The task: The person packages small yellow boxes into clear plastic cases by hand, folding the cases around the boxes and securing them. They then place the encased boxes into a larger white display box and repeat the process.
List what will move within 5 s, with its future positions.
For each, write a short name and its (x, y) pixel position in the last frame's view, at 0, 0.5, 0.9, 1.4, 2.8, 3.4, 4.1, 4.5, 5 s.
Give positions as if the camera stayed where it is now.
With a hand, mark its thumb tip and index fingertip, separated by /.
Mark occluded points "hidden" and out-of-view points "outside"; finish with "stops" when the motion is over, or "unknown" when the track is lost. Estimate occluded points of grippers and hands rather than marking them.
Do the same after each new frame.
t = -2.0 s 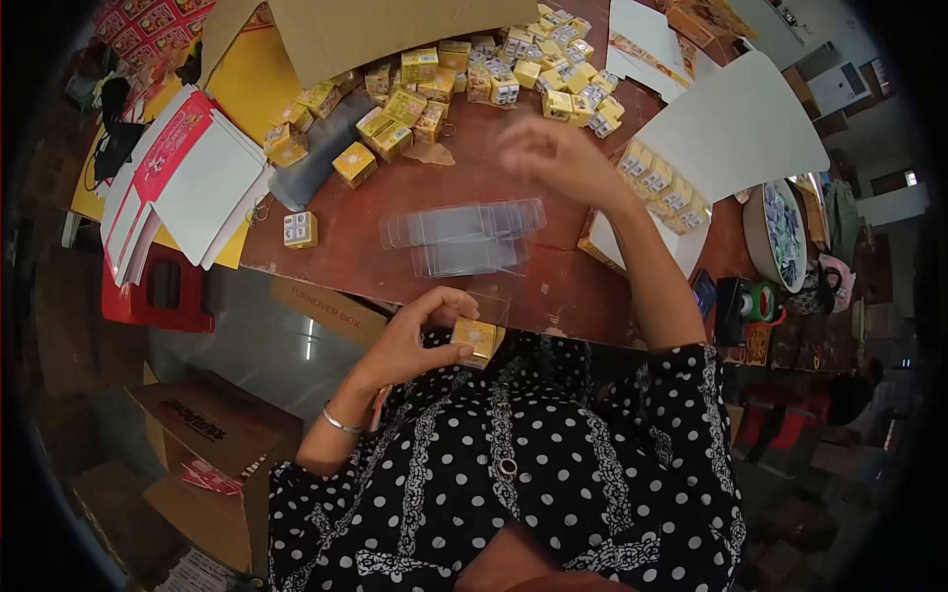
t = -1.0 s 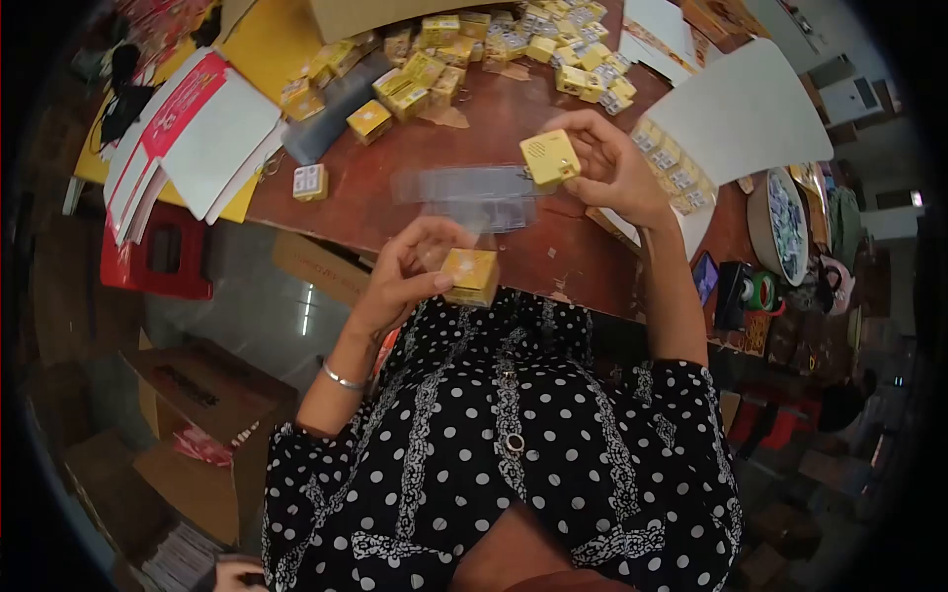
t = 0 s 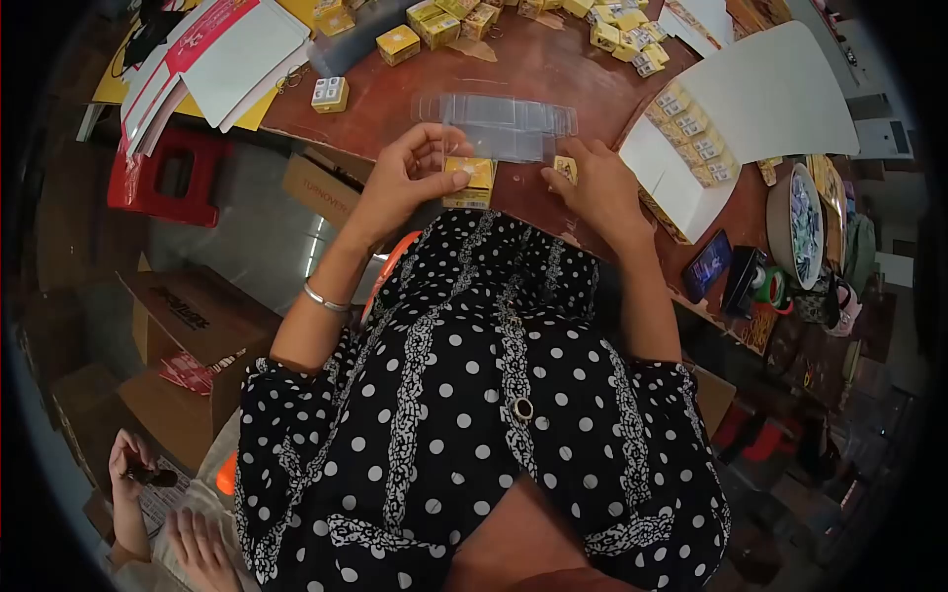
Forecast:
clear plastic case with yellow box: (470, 176) (483, 200) (491, 204) (512, 208) (523, 220) (508, 282) (509, 298) (508, 297) (524, 276)
yellow keychain cube: (564, 170) (579, 179) (595, 158) (610, 153) (550, 176) (510, 269) (510, 289) (509, 290) (530, 262)
left hand: (463, 176)/(461, 140) (476, 197)/(478, 163) (485, 208)/(488, 172) (502, 225)/(512, 175) (526, 225)/(521, 173) (503, 269)/(511, 234) (506, 275)/(507, 267) (507, 273)/(513, 262) (510, 276)/(523, 250)
right hand: (554, 168)/(571, 144) (589, 193)/(589, 164) (608, 179)/(624, 153) (598, 178)/(629, 144) (564, 197)/(578, 157) (525, 273)/(524, 239) (520, 278)/(531, 270) (526, 273)/(534, 272) (553, 284)/(563, 264)

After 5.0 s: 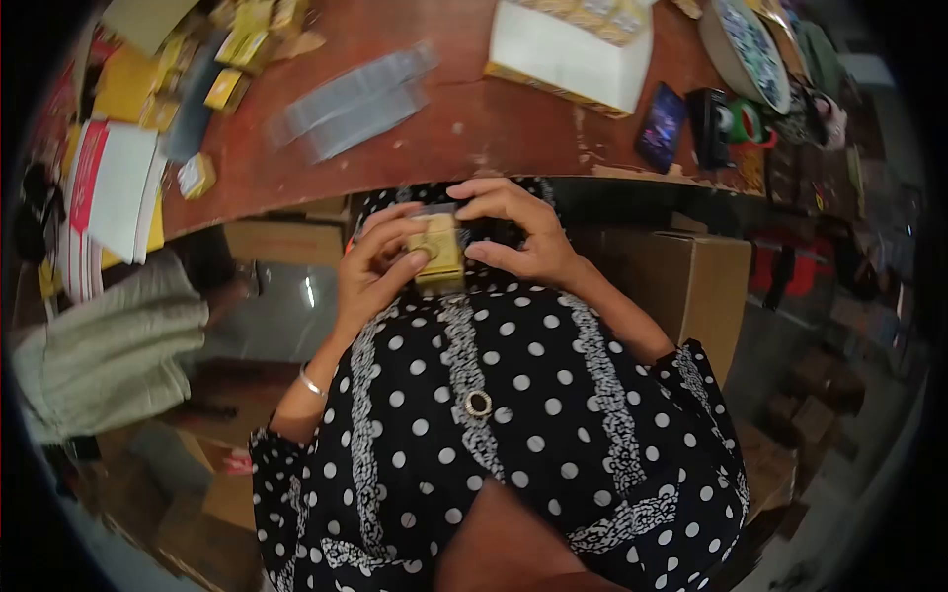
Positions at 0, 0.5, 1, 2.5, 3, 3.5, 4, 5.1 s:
clear plastic case with yellow box: (437, 250) (424, 227) (421, 229) (406, 140) (422, 161) (426, 167) (439, 188) (437, 200)
yellow keychain cube: (434, 234) (425, 211) (422, 212) (396, 129) (415, 144) (401, 160) hidden hidden
left hand: (423, 257)/(422, 225) (409, 229)/(407, 198) (406, 230)/(404, 200) (409, 175)/(404, 144) (423, 190)/(408, 155) (415, 192)/(363, 125) (446, 220)/(432, 160) (449, 232)/(430, 178)
right hand: (471, 244)/(469, 219) (746, 155)/(743, 156) (730, 150)/(725, 153) (433, 146)/(421, 138) (446, 155)/(442, 139) (447, 193)/(434, 125) (673, 103)/(675, 92) (737, 165)/(731, 166)

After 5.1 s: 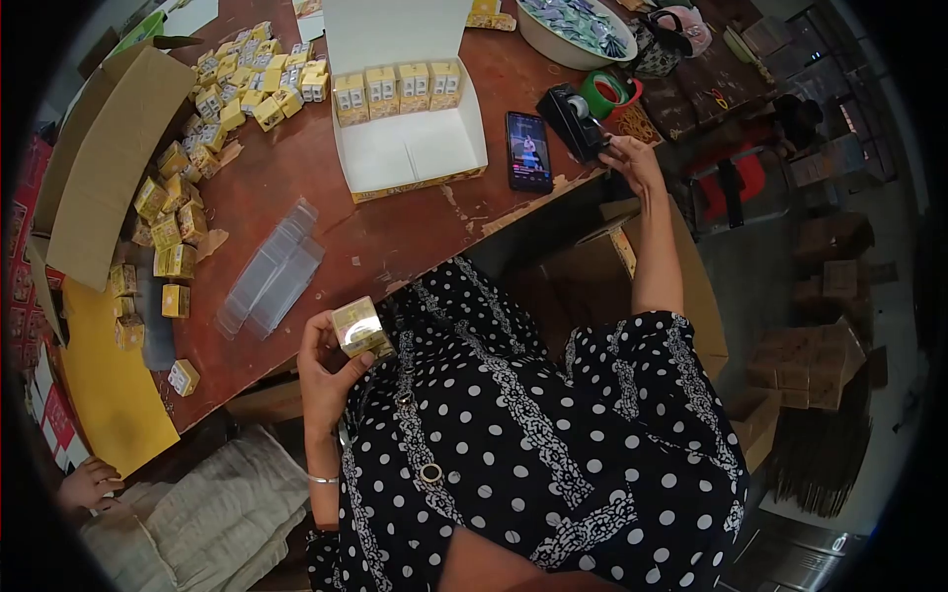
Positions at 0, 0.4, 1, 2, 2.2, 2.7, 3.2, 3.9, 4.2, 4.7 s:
clear plastic case with yellow box: (361, 329) (361, 325) (318, 296) (312, 317) (327, 307) (416, 120) (359, 111) (350, 123) stops
yellow keychain cube: hidden hidden hidden (284, 315) (307, 306) (421, 102) (359, 102) hidden hidden hidden
clear plastic case: hidden hidden hidden hidden hidden hidden hidden (269, 278) (264, 285) (274, 326)
left hand: (375, 353)/(344, 317) (374, 350)/(345, 313) (335, 319)/(290, 301) (321, 338)/(287, 322) (331, 334)/(321, 328) (320, 301)/(298, 267) (370, 201)/(370, 177) (264, 279)/(235, 249) (243, 271)/(230, 265) (269, 324)/(249, 310)
right hand: (613, 138)/(609, 142) (611, 148)/(612, 154) (344, 294)/(330, 290) (345, 222)/(313, 240) (327, 243)/(325, 278) (425, 136)/(431, 92) (371, 123)/(369, 89) (368, 122)/(378, 78) (327, 198)/(317, 175) (306, 323)/(281, 304)

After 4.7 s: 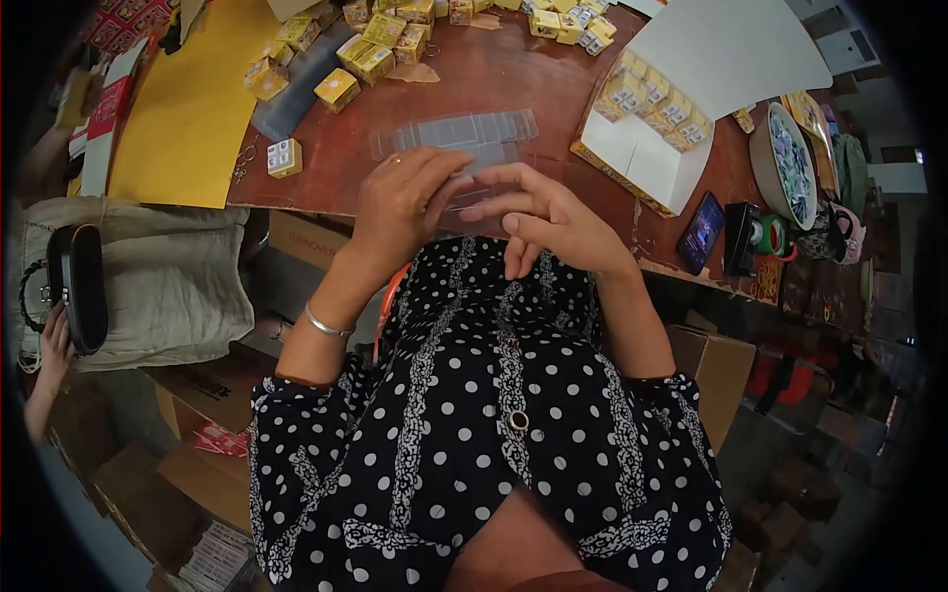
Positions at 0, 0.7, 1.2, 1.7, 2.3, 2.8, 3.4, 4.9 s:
clear plastic case: (468, 192) (469, 219) (411, 221) (389, 218) (440, 214) (447, 223) (447, 229) (478, 307)
small yellow printed box: (336, 89) (336, 89) (336, 89) (359, 94) (456, 121) (447, 174) (447, 197) (478, 297)
left hand: (464, 187)/(460, 159) (448, 233)/(453, 195) (385, 229)/(388, 204) (366, 222)/(370, 196) (421, 218)/(409, 184) (430, 224)/(415, 184) (432, 224)/(416, 174) (465, 278)/(467, 273)
right hand: (509, 217)/(485, 180) (496, 176)/(487, 183) (364, 87)/(356, 72) (359, 101)/(344, 73) (475, 139)/(473, 104) (474, 187)/(451, 154) (477, 193)/(478, 142) (482, 275)/(485, 274)

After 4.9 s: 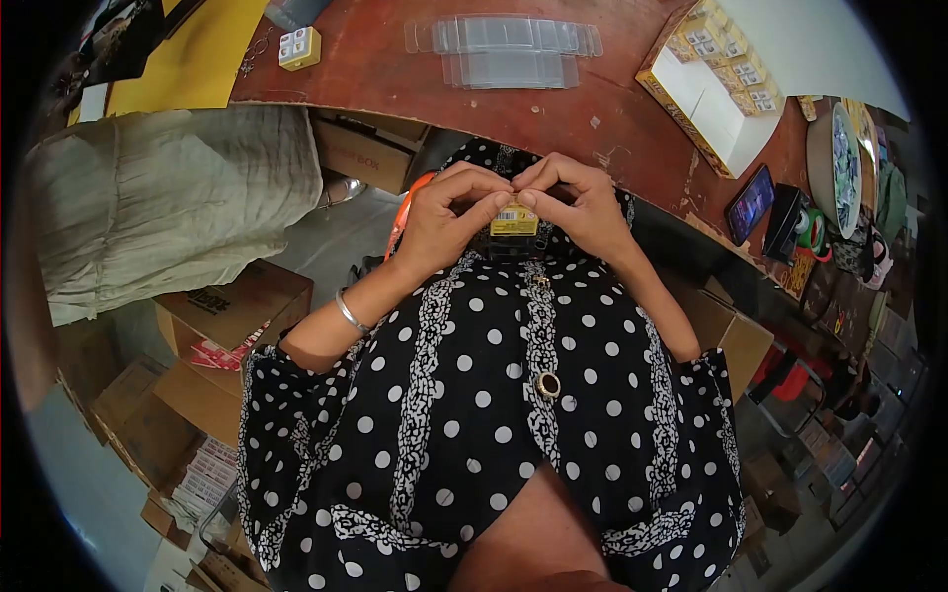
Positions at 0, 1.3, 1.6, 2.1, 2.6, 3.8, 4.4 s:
clear plastic case: (514, 234) (544, 116) (524, 171) (509, 137) (484, 121) (579, 191) (535, 150)
small yellow printed box: (514, 222) (516, 101) (507, 183) (502, 156) (483, 132) (569, 215) (531, 160)
yellow keychain cube: hidden outside outside outside outside (612, 75) (588, 58)
left hand: (504, 198)/(506, 192) (499, 104)/(482, 84) (512, 178)/(521, 126) (491, 172)/(488, 116) (456, 134)/(454, 79) (534, 236)/(557, 147) (520, 157)/(513, 103)
right hand: (524, 198)/(527, 196) (598, 164)/(592, 129) (581, 96)/(570, 92) outside (592, 1)/outside (622, 114)/(617, 56) (616, 101)/(617, 36)

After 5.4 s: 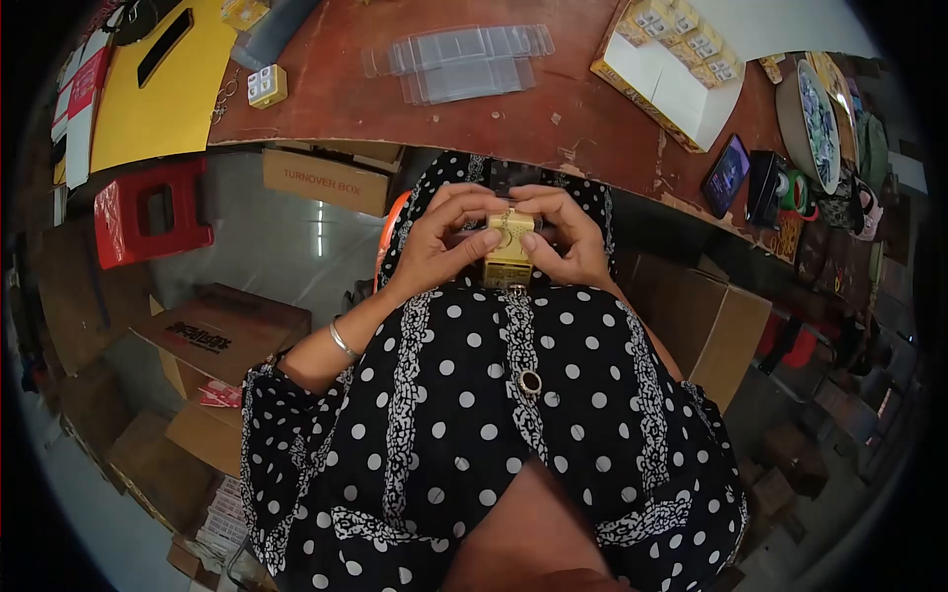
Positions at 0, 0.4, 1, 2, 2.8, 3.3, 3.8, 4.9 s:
clear plastic case: (510, 249) (511, 253) (511, 253) (520, 228) (525, 233) (545, 156) (531, 127) (557, 157)
small yellow printed box: (508, 274) (509, 276) (509, 277) (519, 250) (524, 256) (545, 181) hidden (585, 160)
yellow keychain cube: (510, 235) (512, 240) (511, 243) (561, 219) (564, 224) (566, 145) (544, 120) (551, 156)
left hand: (496, 235)/(501, 198) (500, 233)/(500, 211) (501, 222)/(504, 213) (500, 218)/(498, 196) (506, 218)/(506, 197) (531, 175)/(537, 153) (524, 166)/(535, 143) (531, 191)/(536, 114)
right hand: (521, 236)/(520, 205) (527, 235)/(543, 221) (523, 222)/(533, 221) (779, 214)/(773, 216) (774, 230)/(770, 230) (750, 179)/(746, 169) (560, 148)/(550, 138) (570, 187)/(569, 123)

